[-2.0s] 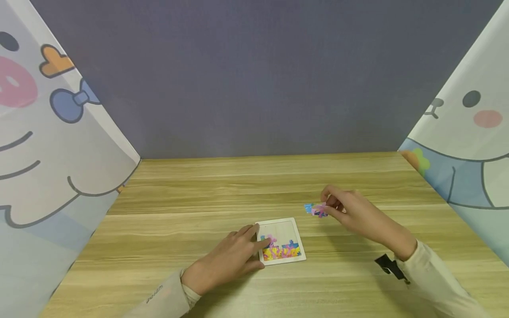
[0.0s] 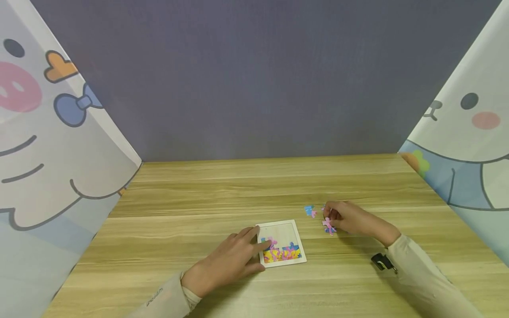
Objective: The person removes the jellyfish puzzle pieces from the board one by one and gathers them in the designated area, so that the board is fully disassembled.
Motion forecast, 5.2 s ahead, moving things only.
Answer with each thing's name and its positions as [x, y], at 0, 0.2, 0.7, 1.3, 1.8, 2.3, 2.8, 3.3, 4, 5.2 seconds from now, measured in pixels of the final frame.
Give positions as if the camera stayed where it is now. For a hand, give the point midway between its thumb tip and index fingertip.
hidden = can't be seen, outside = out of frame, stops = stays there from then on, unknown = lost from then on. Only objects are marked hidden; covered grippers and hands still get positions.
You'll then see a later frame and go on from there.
green, blue and pink puzzle piece: [269, 244] [269, 244] [269, 244] [269, 244] [269, 244] [269, 244] [267, 243] [266, 243] [267, 242] [279, 233]
left hand: [267, 261] [267, 260] [267, 260] [267, 260] [270, 262] [272, 276] stops
right hand: [330, 225] [330, 224] [330, 225] [327, 223] [302, 223] [275, 236] [266, 247] [266, 248] [266, 243] [279, 235]

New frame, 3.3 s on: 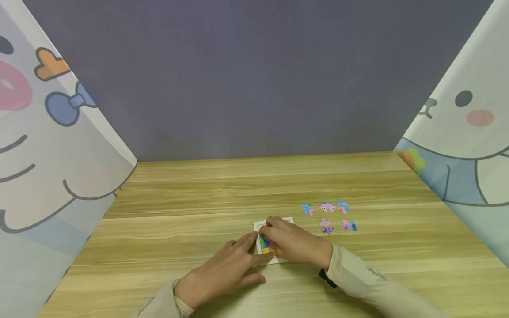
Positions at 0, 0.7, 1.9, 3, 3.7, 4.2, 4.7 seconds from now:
green, blue and pink puzzle piece: [265, 242] [266, 241] [277, 232] [302, 223] [306, 228] stops
right hand: [264, 247] [264, 242] [278, 234] [302, 222] [306, 228] [310, 230] [310, 230]

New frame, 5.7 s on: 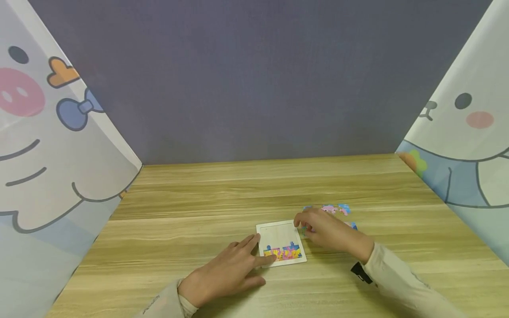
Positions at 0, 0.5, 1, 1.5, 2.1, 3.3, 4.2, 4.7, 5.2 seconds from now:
blue and yellow corner puzzle piece: [294, 252] [292, 248] [293, 250] [293, 252] [289, 246] [291, 246] [307, 233] [331, 235] [342, 236]
left hand: [270, 276] [267, 270] [269, 271] [267, 271] [263, 262] [267, 267] stops
right hand: [303, 234] [288, 254] [289, 259] [288, 254] [287, 252] [289, 254] [306, 239] [330, 239] [344, 238]

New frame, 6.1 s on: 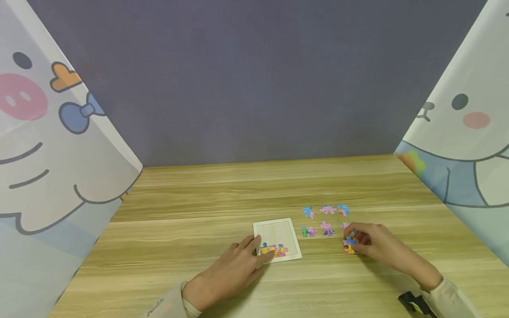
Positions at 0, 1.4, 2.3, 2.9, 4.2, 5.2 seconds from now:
right hand: [349, 249] [353, 243] [317, 232] [286, 235] [279, 257] [279, 258]

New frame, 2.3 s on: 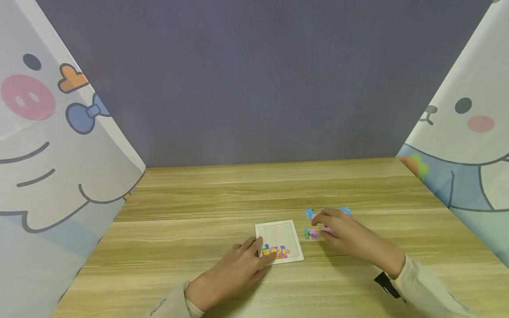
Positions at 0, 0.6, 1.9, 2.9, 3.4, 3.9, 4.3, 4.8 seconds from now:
yellow and pink edge puzzle piece: [283, 253] [283, 253] [279, 253] [279, 252] [279, 253] [279, 252] [282, 243] [298, 240]
right hand: [319, 234] [287, 236] [281, 258] [281, 259] [281, 257] [283, 249] [285, 244] [303, 243]

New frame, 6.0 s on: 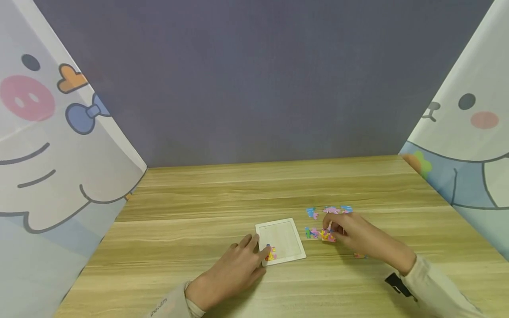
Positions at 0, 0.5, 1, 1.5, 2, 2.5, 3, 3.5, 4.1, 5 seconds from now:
yellow and pink edge puzzle piece: [327, 236] [331, 244] [332, 247] [334, 250] stops
right hand: [332, 236] [334, 244] [338, 247] [340, 249] [325, 235] [293, 237] [273, 252] [269, 262] [270, 261] [268, 253]

